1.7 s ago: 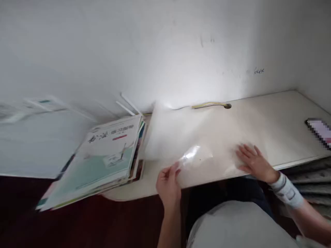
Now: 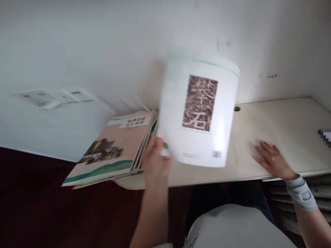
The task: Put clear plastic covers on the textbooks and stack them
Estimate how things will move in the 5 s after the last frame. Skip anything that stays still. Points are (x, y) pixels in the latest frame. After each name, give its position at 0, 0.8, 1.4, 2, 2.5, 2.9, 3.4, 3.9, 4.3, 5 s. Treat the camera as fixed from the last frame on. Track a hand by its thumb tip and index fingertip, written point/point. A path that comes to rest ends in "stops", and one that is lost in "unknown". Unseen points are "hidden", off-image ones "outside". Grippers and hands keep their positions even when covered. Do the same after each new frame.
white and green calligraphy textbook: (198, 110) (208, 143) (209, 143) (215, 140) (218, 139) (218, 142) (219, 142) (219, 142) (218, 141) (223, 142)
clear plastic book cover: (243, 146) (243, 146) (243, 146) (229, 142) (231, 141) (231, 144) (232, 144) stops
left hand: (163, 137)/(162, 139) (189, 158)/(183, 151) (190, 163)/(187, 154) (235, 160)/(240, 156) (243, 160)/(247, 155) (243, 163)/(249, 159) (242, 163)/(249, 159) (244, 162)/(250, 158) (243, 162)/(250, 158) (253, 164)/(257, 159)
right hand: (258, 159)/(256, 147) (258, 159)/(256, 147) (229, 168)/(227, 152) (242, 152)/(237, 156) (265, 151)/(268, 144) (264, 155)/(265, 147) (269, 151)/(268, 154) (262, 153)/(268, 147) (264, 153)/(263, 146) (268, 151)/(265, 145)

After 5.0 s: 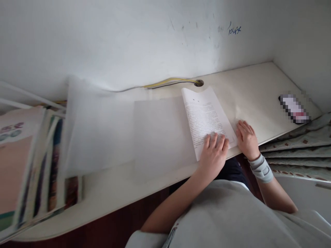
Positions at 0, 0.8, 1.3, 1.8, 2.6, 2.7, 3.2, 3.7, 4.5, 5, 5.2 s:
white and green calligraphy textbook: (188, 131) (190, 134) (191, 131) (191, 134) (193, 132) (192, 132) (193, 133) (194, 132) (198, 132) stops
left hand: (224, 149)/(228, 142) (229, 153)/(231, 146) (219, 106)/(215, 94) (219, 113)/(215, 101) (211, 131)/(206, 112) (211, 135)/(207, 117) (219, 150)/(217, 128) (214, 152)/(221, 143) (221, 150)/(229, 141) (221, 151)/(224, 135) (217, 149)/(225, 137)
right hand: (237, 130)/(234, 124) (227, 128)/(229, 116) (227, 121)/(222, 110) (221, 109)/(216, 100) (236, 123)/(239, 109) (240, 127)/(242, 112) (238, 132)/(238, 121) stops

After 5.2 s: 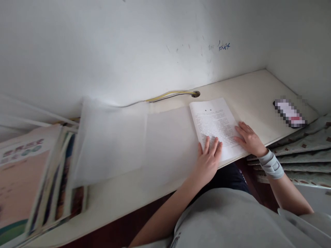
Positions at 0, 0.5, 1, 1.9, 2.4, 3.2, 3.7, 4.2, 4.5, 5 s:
white and green calligraphy textbook: (194, 139) (197, 139) (201, 138) (182, 145) (178, 143) (210, 137) (211, 134) (214, 133) (215, 133) (218, 133)
clear plastic book cover: (192, 140) (194, 140) (194, 140) (164, 156) (164, 156) (164, 156) (174, 147) (178, 146) stops
left hand: (213, 157)/(221, 144) (218, 157)/(225, 147) (227, 158)/(230, 143) (151, 159)/(145, 146) (153, 156)/(151, 157) (106, 136)/(113, 141) (179, 158)/(177, 145) (187, 157)/(180, 145) (188, 157)/(181, 145) (207, 161)/(198, 146)
right hand: (235, 137)/(235, 127) (235, 138)/(234, 127) (240, 132)/(239, 121) (194, 153)/(186, 137) (183, 166)/(178, 149) (226, 127)/(218, 126) (185, 145)/(181, 133) (188, 143)/(185, 132) (190, 143)/(187, 132) (227, 123)/(231, 114)

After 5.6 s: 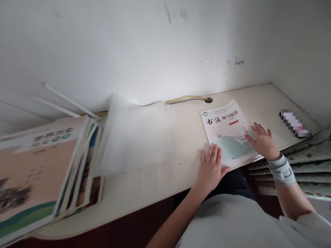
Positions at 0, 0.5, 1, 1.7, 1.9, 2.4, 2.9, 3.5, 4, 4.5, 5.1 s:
white and green calligraphy textbook: (231, 134) (228, 136) (228, 132) (226, 137) (224, 138) (223, 138) (223, 138) (223, 137) (222, 136) (218, 136) (219, 136)
left hand: (229, 167)/(221, 150) (214, 151)/(213, 155) unknown
right hand: (246, 136)/(248, 128) (219, 153)/(213, 139) (228, 149)/(225, 128) (198, 141)/(197, 127) (193, 144)/(192, 132) (187, 145)/(186, 133) (188, 149)/(186, 133) (191, 151)/(188, 134) (187, 148)/(185, 132) (213, 172)/(200, 166) (201, 175)/(193, 171)

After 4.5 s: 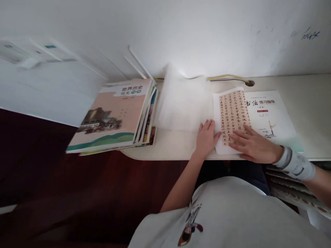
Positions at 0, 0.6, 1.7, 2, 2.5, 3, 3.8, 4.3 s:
left hand: (219, 132)/(214, 122) (215, 140)/(216, 132) (213, 143)/(213, 148) (215, 143)/(214, 148) (215, 142)/(214, 147) (215, 145)/(214, 149) stops
right hand: (240, 153)/(228, 144) (228, 152)/(221, 146) (224, 150)/(218, 140) (223, 148)/(219, 139) (224, 154)/(218, 141) (236, 112)/(239, 100) (225, 151)/(217, 150) (228, 151)/(215, 154)

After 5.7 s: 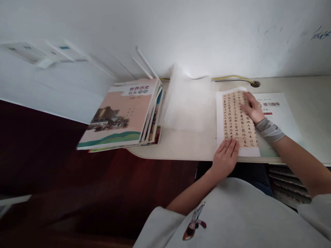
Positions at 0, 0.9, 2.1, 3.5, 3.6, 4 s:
white and green calligraphy textbook: (257, 124) (254, 125) (253, 124) (250, 128) (249, 128) (246, 129)
clear plastic book cover: (235, 125) (235, 125) (231, 124) (227, 128) stops
left hand: (235, 153)/(241, 144) (244, 156)/(248, 144) (200, 147)/(198, 137) (241, 168)/(244, 153) (248, 163)/(254, 151) (241, 157)/(246, 147)
right hand: (240, 106)/(242, 92) (236, 111)/(236, 95) (225, 171)/(210, 153) (241, 95)/(238, 89) (241, 91)/(241, 86) (231, 107)/(235, 92)

